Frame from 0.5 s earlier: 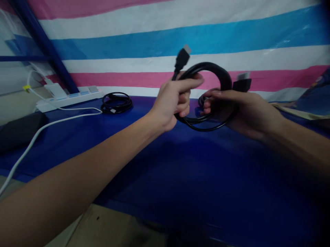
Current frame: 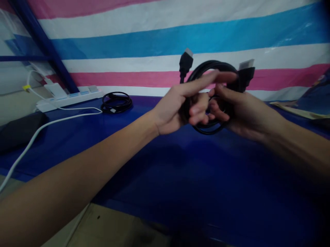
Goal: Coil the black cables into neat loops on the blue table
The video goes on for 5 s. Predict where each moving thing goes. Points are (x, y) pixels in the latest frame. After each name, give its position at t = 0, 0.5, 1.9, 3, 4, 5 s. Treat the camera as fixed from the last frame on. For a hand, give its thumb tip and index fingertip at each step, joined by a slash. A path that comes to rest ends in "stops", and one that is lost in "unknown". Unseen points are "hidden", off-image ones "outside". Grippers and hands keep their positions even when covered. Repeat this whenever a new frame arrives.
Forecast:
black HDMI cable: (212, 95) (220, 91) (212, 101) (196, 104) (199, 107) (208, 109)
left hand: (216, 72)/(240, 83) (215, 76)/(210, 98) (228, 72)/(206, 100) (183, 78)/(189, 95) (193, 77)/(193, 96) (195, 82)/(203, 105)
right hand: (212, 86)/(208, 99) (217, 81)/(245, 98) unknown

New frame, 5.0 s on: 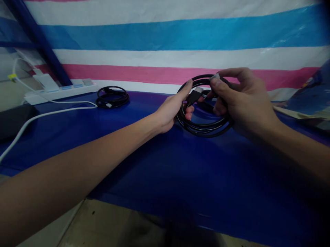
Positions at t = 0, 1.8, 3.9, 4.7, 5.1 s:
black HDMI cable: (205, 105) (211, 74) (113, 93) (109, 91) (109, 91)
black HDMI cable: (206, 97) (206, 97) (206, 97) (213, 96) (226, 96)
left hand: (194, 77)/(201, 101) (210, 77)/(187, 94) (106, 86)/(102, 77) (125, 61)/(129, 57) (203, 103)/(206, 103)
right hand: (212, 80)/(215, 76) (210, 85)/(219, 89) (116, 80)/(120, 86) (207, 99)/(207, 104) (225, 103)/(219, 103)

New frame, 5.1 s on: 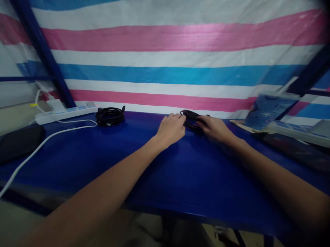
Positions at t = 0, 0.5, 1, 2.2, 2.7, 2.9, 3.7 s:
black HDMI cable: (193, 119) (197, 116) (176, 131) (174, 126) (173, 126) (173, 126) (169, 131)
left hand: (181, 124)/(183, 123) (172, 118)/(173, 119) (165, 126)/(168, 121) (160, 111)/(162, 110) (160, 113)/(162, 111) (163, 107)/(162, 105) (177, 112)/(185, 109)
right hand: (198, 123)/(195, 122) (214, 107)/(212, 102) (182, 134)/(175, 124) (188, 128)/(193, 130) (192, 118)/(194, 119) (186, 122)/(190, 125) (184, 125)/(185, 124)

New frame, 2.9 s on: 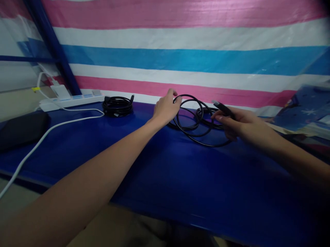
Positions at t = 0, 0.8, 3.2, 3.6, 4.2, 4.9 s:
black HDMI cable: (196, 121) (197, 126) (197, 124) (202, 124) (216, 128) (207, 119)
left hand: (180, 97)/(178, 95) (203, 103)/(211, 100) (233, 127)/(223, 118) (231, 112)/(223, 124) (244, 121)/(232, 105) (256, 139)/(243, 135)
right hand: (212, 117)/(214, 120) (211, 120)/(210, 120) (213, 113)/(209, 120) (220, 111)/(211, 112) unknown

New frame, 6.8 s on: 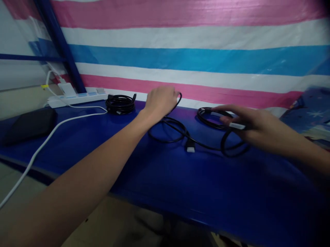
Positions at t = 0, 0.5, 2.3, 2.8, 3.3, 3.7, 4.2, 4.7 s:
black HDMI cable: (186, 130) (187, 128) (200, 116) (232, 112) (223, 98) (197, 116) (191, 134) (190, 127)
right hand: (224, 124)/(211, 111) (242, 128)/(229, 126) unknown

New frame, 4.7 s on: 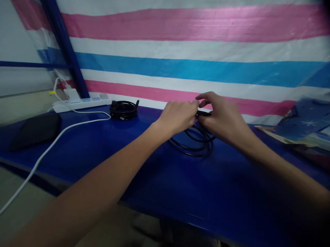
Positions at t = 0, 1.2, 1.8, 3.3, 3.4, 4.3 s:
black HDMI cable: (192, 134) (186, 114) (192, 122) (211, 123) (208, 128) (203, 114)
left hand: (191, 111)/(194, 105) (183, 103)/(187, 107) (191, 111)/(193, 104) (201, 111)/(201, 116) (204, 121)/(203, 124) (194, 101)/(197, 103)
right hand: (202, 115)/(197, 97) (187, 136)/(181, 116) (197, 120)/(195, 124) (211, 112)/(207, 113) (210, 118)/(205, 116) (205, 117)/(202, 115)

